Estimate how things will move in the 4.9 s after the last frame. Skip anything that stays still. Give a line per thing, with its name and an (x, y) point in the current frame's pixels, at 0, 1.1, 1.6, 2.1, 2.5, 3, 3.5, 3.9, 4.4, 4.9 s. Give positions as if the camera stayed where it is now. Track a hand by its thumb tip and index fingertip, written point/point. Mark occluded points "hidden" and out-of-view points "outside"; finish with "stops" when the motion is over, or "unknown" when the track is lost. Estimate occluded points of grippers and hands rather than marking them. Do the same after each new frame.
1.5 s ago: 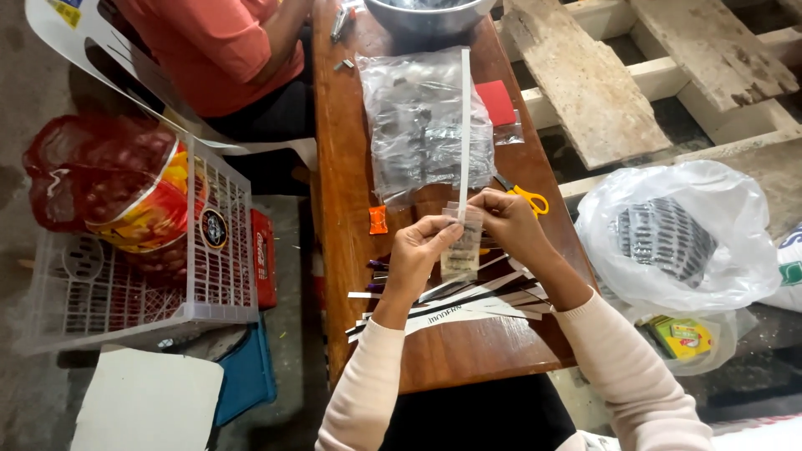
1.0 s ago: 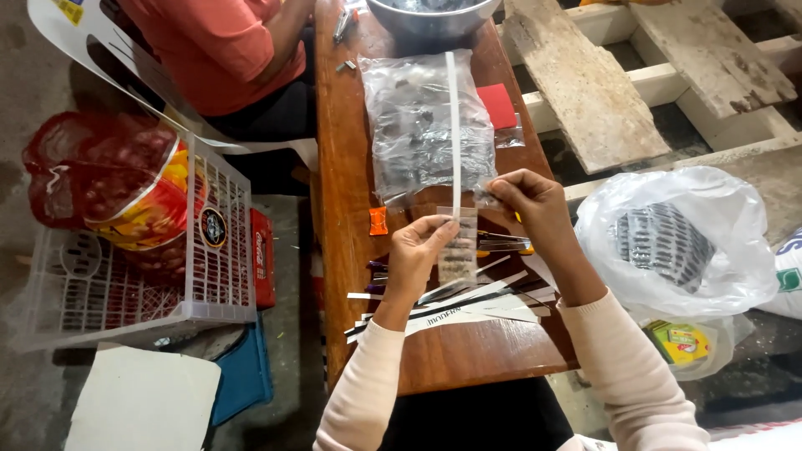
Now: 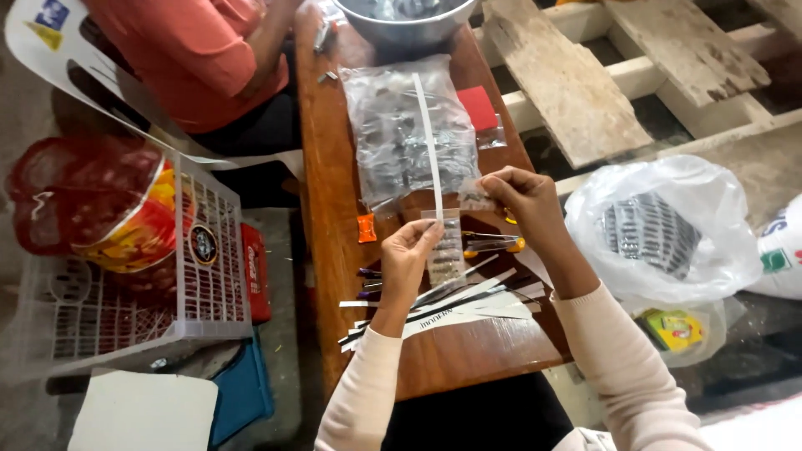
white paper strip with stapled sachets: (444, 228) (458, 237) (456, 231) (451, 234) (451, 234) (447, 230) (447, 230) (437, 227) (438, 226) (453, 234)
yellow and metal stapler: (494, 244) (494, 244) (494, 244) (494, 244) (494, 244) (494, 244) (494, 244) (494, 244) (478, 218) (487, 215)
small clear sachet of dark spice: (476, 195) (454, 220) (453, 220) (447, 228) (449, 227) (447, 223) (446, 222) (433, 217) (435, 217) (451, 228)
left hand: (442, 225)/(442, 221) (457, 241)/(455, 231) (446, 239)/(454, 227) (451, 236)/(449, 230) (453, 237)/(450, 229) (448, 232)/(444, 224) (451, 230)/(447, 220) (438, 222)/(434, 216) (436, 222)/(432, 217) (455, 234)/(451, 226)
right hand: (485, 184)/(484, 187) (457, 211)/(459, 214) (456, 210)/(458, 213) (446, 215)/(449, 221) (449, 215)/(451, 222) (471, 188)/(459, 205) (457, 211)/(457, 215) (472, 220)/(471, 211) (476, 227)/(476, 209) (473, 236)/(466, 202)

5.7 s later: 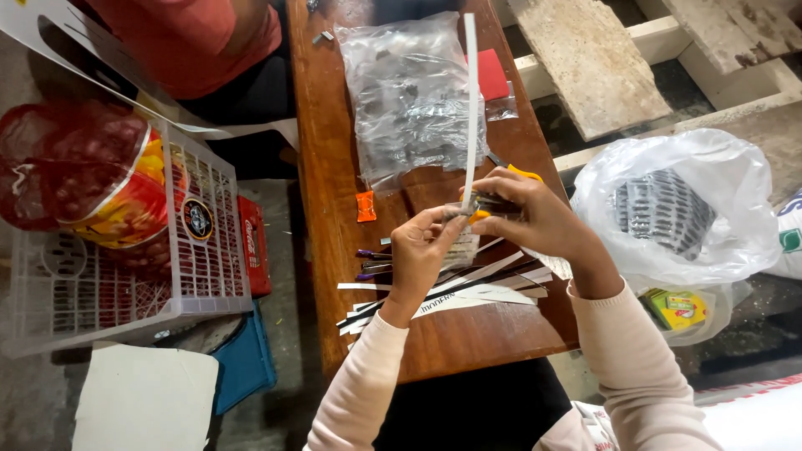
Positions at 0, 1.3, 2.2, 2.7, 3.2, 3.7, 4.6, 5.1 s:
white paper strip with stapled sachets: (464, 222) (456, 225) (332, 193) (339, 197) (349, 198) (383, 199) (434, 218) (412, 208)
yellow and metal stapler: (495, 207) (475, 205) (472, 231) stops
small clear sachet of dark spice: hidden hidden hidden hidden (464, 184) (472, 176) (465, 210) (453, 185)
left hand: (468, 219)/(463, 209) (458, 219)/(455, 206) (313, 192)/(317, 190) (319, 193)/(324, 197) (330, 194)/(335, 197) (368, 195)/(369, 192) (431, 214)/(431, 205) (405, 205)/(409, 198)
right hand: (470, 232)/(467, 192) (452, 227)/(464, 210) (471, 193)/(471, 187) (479, 186)/(473, 180) (500, 190)/(493, 189) (478, 187)/(488, 162) (476, 203)/(470, 190) (482, 201)/(468, 171)

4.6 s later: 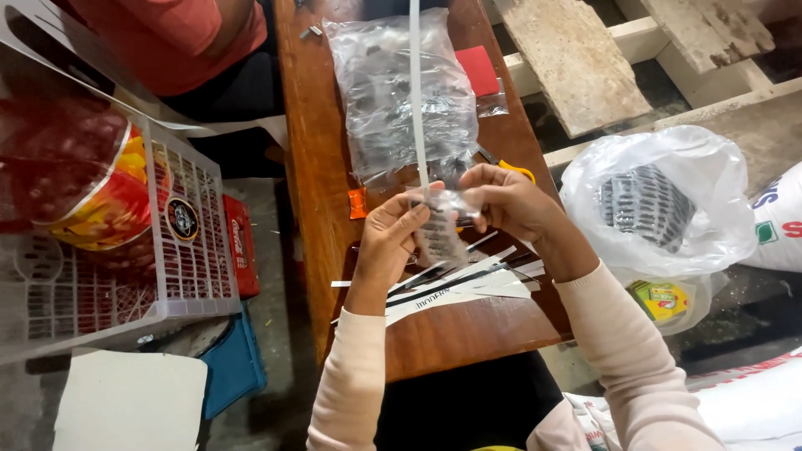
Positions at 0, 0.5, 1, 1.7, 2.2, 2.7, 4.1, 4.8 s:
white paper strip with stapled sachets: (430, 210) (407, 201) (411, 207) (431, 213) (444, 215) (464, 223) (466, 223) (457, 221)
small clear sachet of dark spice: (459, 203) (449, 177) (444, 190) (453, 194) (481, 179) (465, 193) (462, 198) (453, 205)
left hand: (427, 206)/(427, 198) (400, 198)/(404, 191) (405, 196)/(412, 188) (428, 207)/(428, 200) (439, 202)/(437, 199) (465, 215)/(462, 206) (468, 221)/(465, 214) (454, 211)/(454, 208)
right hand: (470, 196)/(464, 183) (477, 193)/(463, 163) (450, 204)/(447, 192) (453, 204)/(453, 197) (487, 171)/(487, 168) (466, 187)/(475, 184) (467, 190)/(469, 193) (454, 200)/(458, 201)

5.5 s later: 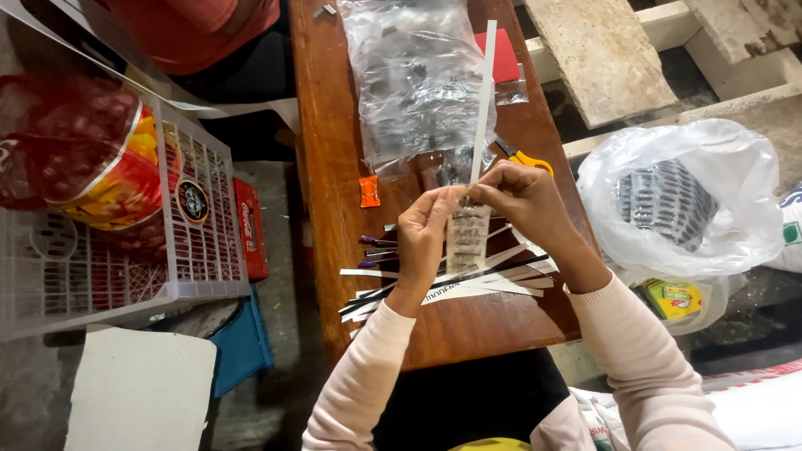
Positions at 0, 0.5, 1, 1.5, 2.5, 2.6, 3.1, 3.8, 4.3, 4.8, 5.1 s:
yellow and metal stapler: (514, 212) (514, 212) (514, 212) (514, 212) (514, 212) (514, 212) (514, 212) (514, 212) (514, 212) (502, 209) (507, 181)
left hand: (453, 190)/(463, 186) (473, 205)/(469, 199) (473, 207)/(468, 196) (473, 206)/(471, 199) (474, 204)/(471, 199) (476, 207)/(473, 199) (473, 205)/(470, 198) stops
right hand: (470, 193)/(474, 196) (470, 192)/(474, 195) (469, 193)/(475, 196) (470, 194)/(477, 195) (470, 194)/(476, 195) (470, 194)/(477, 195) (493, 182)/(489, 187) (493, 183)/(490, 188) (487, 189)/(486, 192) (490, 232)/(491, 195) (499, 199)/(501, 178)

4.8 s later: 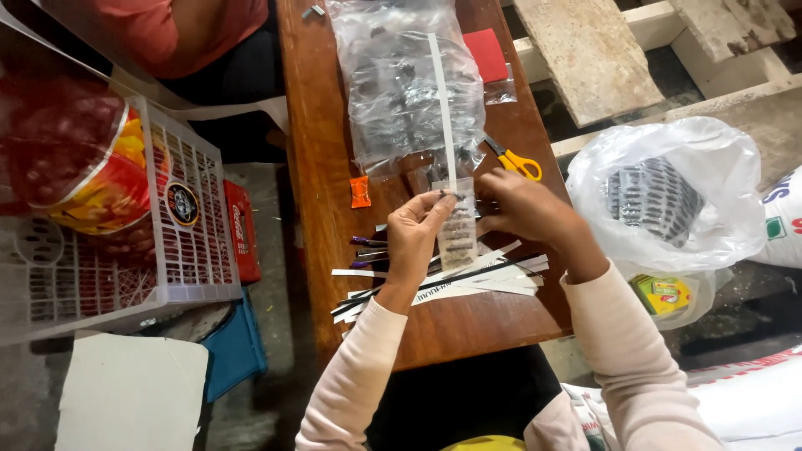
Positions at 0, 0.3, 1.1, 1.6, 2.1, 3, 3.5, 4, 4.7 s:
white paper strip with stapled sachets: (456, 205) (459, 207) (467, 208) (469, 209) (473, 213) (467, 216) (467, 215) (345, 199) (358, 195)
yellow and metal stapler: (489, 208) (492, 179) (526, 168) (519, 174) (501, 197) (496, 196) (496, 196) (488, 217) (500, 221)
left hand: (454, 199)/(452, 194) (459, 202)/(456, 197) (467, 206)/(464, 198) (466, 204)/(464, 194) (471, 209)/(472, 198) (467, 208)/(466, 196) (464, 210)/(465, 198) (335, 192)/(334, 187) (344, 189)/(346, 183)
right hand: (480, 231)/(481, 195) (489, 198)/(490, 178) (499, 199)/(496, 153) (491, 201)/(489, 161) (472, 225)/(472, 191) (468, 221)/(471, 195) (462, 219)/(475, 201) (473, 230)/(488, 190) (455, 192)/(472, 178)

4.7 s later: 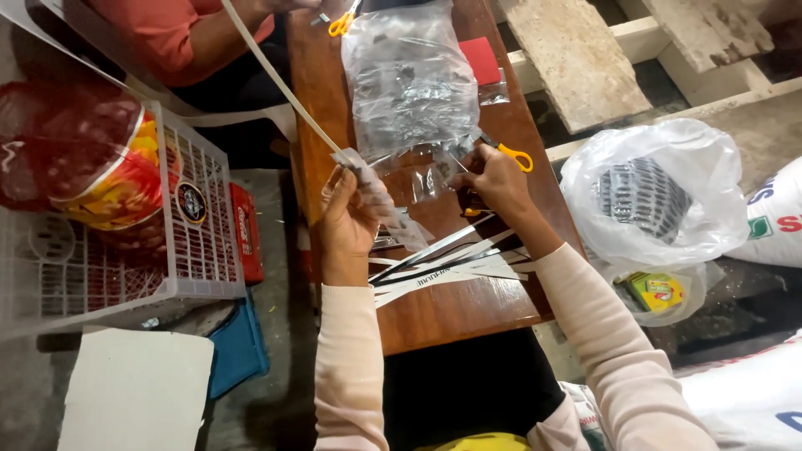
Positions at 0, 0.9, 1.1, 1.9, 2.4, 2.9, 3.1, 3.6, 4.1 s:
white paper strip with stapled sachets: (363, 178) (417, 185) (425, 187) (449, 195) (443, 184) (434, 183) (438, 186) (458, 189) (465, 190)
left hand: (350, 172)/(352, 167) (407, 170)/(407, 166) (422, 177)/(422, 174) (446, 191)/(446, 183) (438, 180)/(440, 179) (425, 174)/(428, 170) (428, 177)/(430, 172) (454, 185)/(454, 179) (462, 187)/(459, 185)
right hand: (453, 181)/(468, 168) (474, 164)/(472, 156) (478, 172)/(474, 167) (470, 178)/(458, 160) (460, 173)/(456, 136) (472, 163)/(472, 162) (471, 162)/(469, 161) (478, 148)/(475, 150) (466, 165)/(470, 162)

